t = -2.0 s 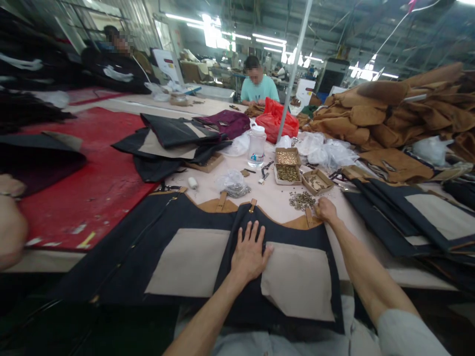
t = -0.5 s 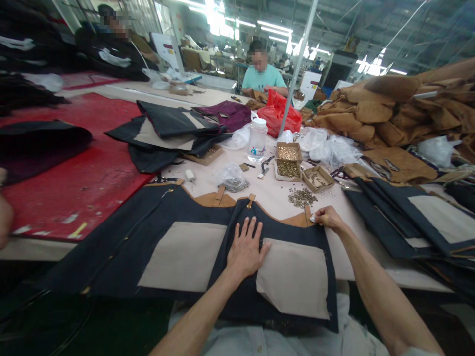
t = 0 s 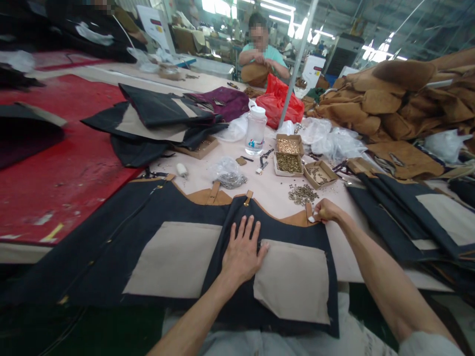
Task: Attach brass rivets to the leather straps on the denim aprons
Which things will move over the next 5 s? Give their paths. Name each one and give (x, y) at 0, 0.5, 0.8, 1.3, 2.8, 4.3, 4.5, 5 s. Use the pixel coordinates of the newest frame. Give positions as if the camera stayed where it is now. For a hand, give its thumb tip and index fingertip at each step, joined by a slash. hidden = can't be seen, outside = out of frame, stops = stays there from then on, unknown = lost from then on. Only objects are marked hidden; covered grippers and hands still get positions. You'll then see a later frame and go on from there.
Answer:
right hand: (310, 222)/(318, 218) (311, 222)/(319, 220) (313, 211)/(314, 210) (314, 212)/(317, 215) (310, 220)/(312, 223) (309, 220)/(315, 220) (307, 222)/(316, 218) (307, 223)/(314, 217)

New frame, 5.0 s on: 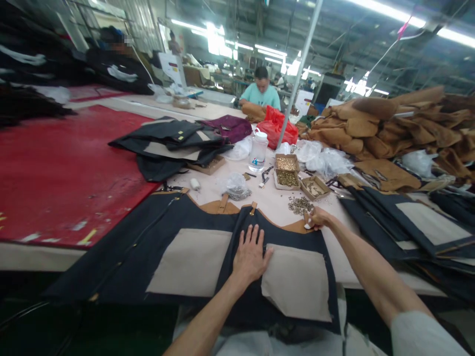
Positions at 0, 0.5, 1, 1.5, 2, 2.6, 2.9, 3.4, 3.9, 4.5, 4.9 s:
dark denim apron panel with beige pocket and tan leather trim: (280, 269) (281, 271) (276, 285) (262, 266) (261, 273) (267, 267) stops
left hand: (272, 248)/(265, 231) (275, 253)/(268, 245) (330, 290)/(313, 266) (275, 260)/(268, 219) (223, 234)/(222, 220) (242, 240)/(238, 225) stops
right hand: (307, 227)/(313, 221) (325, 255)/(331, 256) (326, 266)/(320, 253) (321, 252)/(307, 240) (315, 249)/(315, 244) (318, 208)/(315, 206) (317, 208)/(315, 208) (312, 219)/(312, 221) (303, 228)/(302, 229) (300, 228)/(303, 231) (299, 228)/(304, 225)

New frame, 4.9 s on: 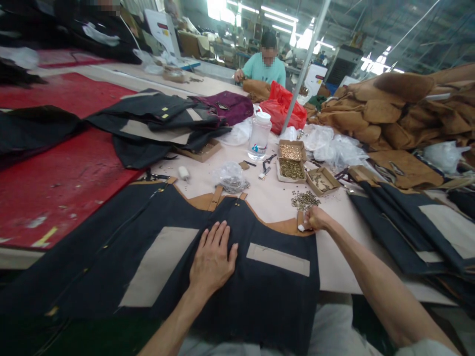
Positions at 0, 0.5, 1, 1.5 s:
right hand: (301, 229)/(308, 226) (321, 209)/(320, 207) (320, 208)/(319, 207) (304, 232)/(304, 232)

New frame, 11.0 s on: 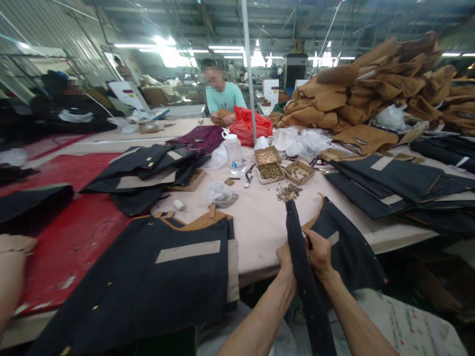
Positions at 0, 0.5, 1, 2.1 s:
dark denim apron panel with beige pocket and tan leather trim: (327, 262) (300, 257) (291, 263) (291, 264)
left hand: (296, 234)/(296, 242) (247, 225)/(253, 233) (223, 224)/(228, 229) (268, 252)/(266, 234)
right hand: (307, 238)/(301, 233) (332, 217)/(328, 215) (311, 230)/(312, 222) (300, 200)/(297, 198)

